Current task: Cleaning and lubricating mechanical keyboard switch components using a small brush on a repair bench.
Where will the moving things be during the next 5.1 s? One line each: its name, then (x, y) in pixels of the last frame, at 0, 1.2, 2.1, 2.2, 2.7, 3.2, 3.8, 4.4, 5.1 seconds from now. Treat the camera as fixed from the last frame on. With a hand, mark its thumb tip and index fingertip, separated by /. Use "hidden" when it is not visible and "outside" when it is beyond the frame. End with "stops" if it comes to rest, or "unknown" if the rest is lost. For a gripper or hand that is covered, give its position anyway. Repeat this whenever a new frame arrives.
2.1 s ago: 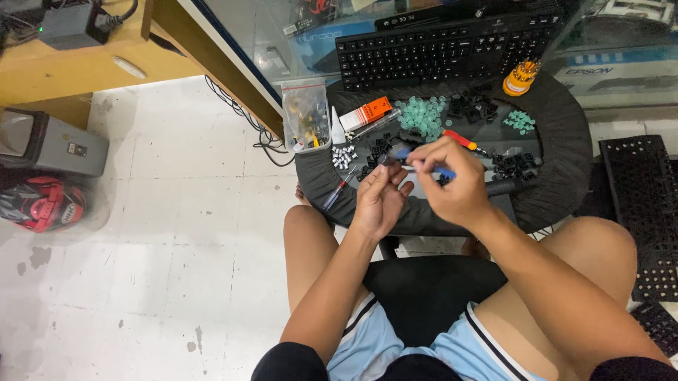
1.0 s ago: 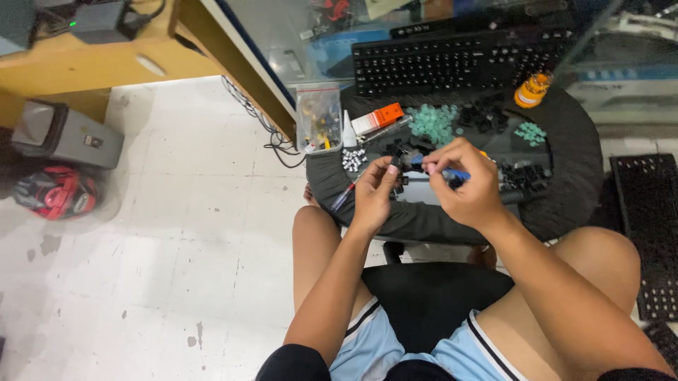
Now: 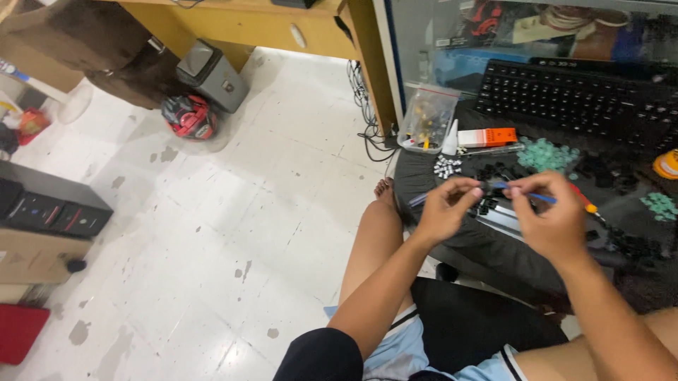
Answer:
small blue-handled brush: (521, 193) (566, 228) (564, 219) (560, 219) (561, 206) (551, 198) (619, 205) outside outside
small black keycap: (484, 187) (523, 209) (521, 211) (518, 213) (515, 207) (509, 204) (497, 198) hidden hidden
left hand: (480, 192)/(480, 185) (518, 211)/(517, 208) (516, 216)/(498, 202) (515, 214)/(491, 203) (511, 215)/(489, 203) (505, 211)/(483, 203) (494, 204)/(480, 195) (559, 233)/(561, 227) (520, 219)/(527, 210)
right hand: (516, 188)/(520, 190) (557, 222)/(565, 225) (554, 217)/(562, 210) (553, 219)/(560, 212) (553, 204)/(564, 200) (544, 199)/(549, 192) (612, 200)/(619, 199) outside outside

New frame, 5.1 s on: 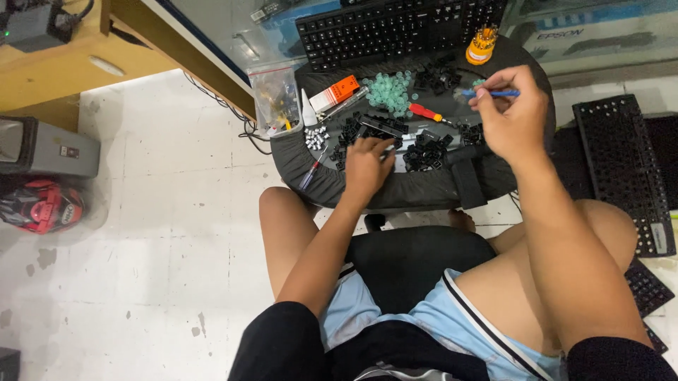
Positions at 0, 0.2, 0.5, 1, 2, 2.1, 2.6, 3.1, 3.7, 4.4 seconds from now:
small blue-handled brush: (488, 93) (467, 98) (436, 105) (432, 98) (350, 169) (352, 167) (378, 160) (393, 149) (409, 148) (396, 145)
small black keycap: hidden hidden hidden hidden (334, 179) (333, 178) (352, 169) (361, 167) (380, 173) (370, 174)
left hand: (393, 155)/(393, 144) (401, 150)/(399, 142) (397, 161)/(392, 156) (397, 155)/(394, 140) (337, 186)/(331, 179) (334, 185)/(331, 176) (352, 172)/(349, 168) (362, 172)/(359, 165) (381, 181)/(369, 163) (372, 183)/(356, 176)
right hand: (483, 90)/(487, 85) (462, 94)/(466, 89) (432, 102)/(436, 97) (427, 96)/(430, 91) (345, 170)/(345, 167) (346, 167)/(346, 164) (370, 159)/(372, 154) (384, 146)/(386, 148) (403, 143)/(403, 144) (391, 142)/(394, 140)

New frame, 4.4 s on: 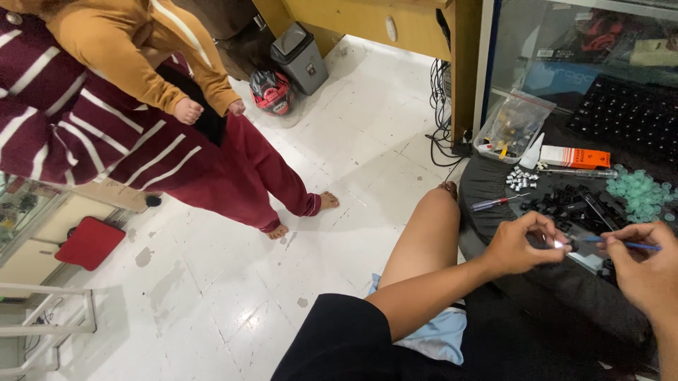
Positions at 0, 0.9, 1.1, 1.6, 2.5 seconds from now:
small blue-handled brush: (617, 243) (611, 228) (615, 229) (659, 248) outside
small black keycap: (571, 246) (558, 212) (561, 215) (601, 229) (650, 255)
left hand: (566, 254)/(553, 236) (551, 215)/(533, 206) (555, 219)/(538, 210) (593, 232)/(575, 220) (642, 258)/(645, 253)
right hand: (612, 236)/(619, 237) (604, 219)/(612, 217) (610, 224)/(616, 223) (662, 248)/(672, 241) outside

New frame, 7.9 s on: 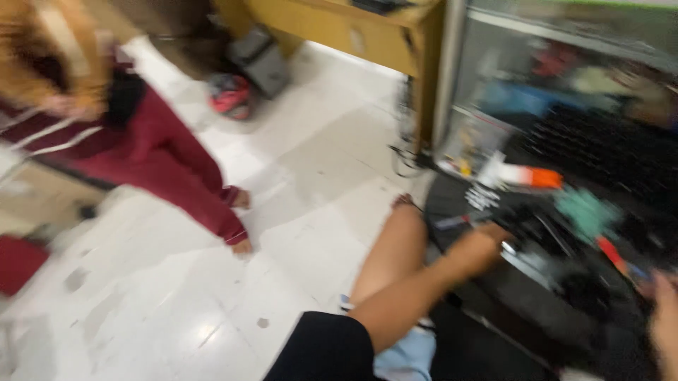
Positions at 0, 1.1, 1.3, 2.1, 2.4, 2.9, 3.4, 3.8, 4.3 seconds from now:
small blue-handled brush: (644, 279) outside outside outside outside outside (611, 248) (581, 247) (572, 250)
small black keycap: hidden hidden hidden hidden hidden hidden (511, 248) (512, 224) (520, 234)
left hand: (506, 255)/(511, 240) (529, 253)/(531, 239) outside outside (665, 292)/outside (541, 239)/(545, 227) (508, 251)/(507, 243) (508, 227)/(509, 221) (514, 234)/(516, 231)
right hand: (664, 271)/(656, 276) outside outside outside outside outside (608, 246)/(617, 235) (575, 244)/(577, 237) (568, 248)/(566, 243)

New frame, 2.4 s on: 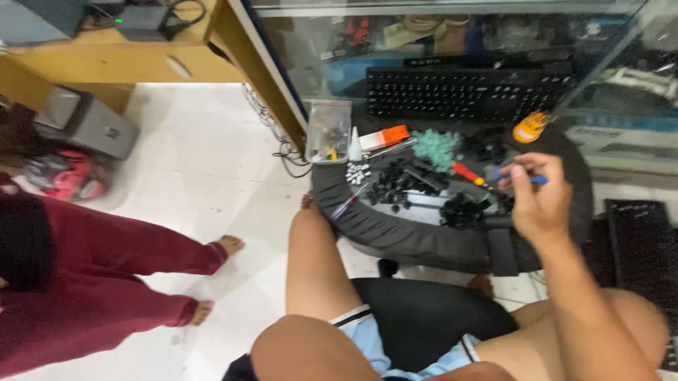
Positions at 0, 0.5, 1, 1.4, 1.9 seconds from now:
small blue-handled brush: (519, 177) (512, 180) (452, 179) (431, 189) (424, 196)
small black keycap: hidden hidden (396, 209) (384, 190) (392, 197)
left hand: (437, 239)/(458, 228) (394, 202)/(396, 189) (394, 213)/(391, 207) (382, 195)/(381, 189) (387, 200)/(388, 196)
right hand: (518, 167)/(521, 160) (508, 174)/(513, 164) (450, 178)/(451, 166) (426, 190)/(424, 182) (421, 196)/(418, 192)

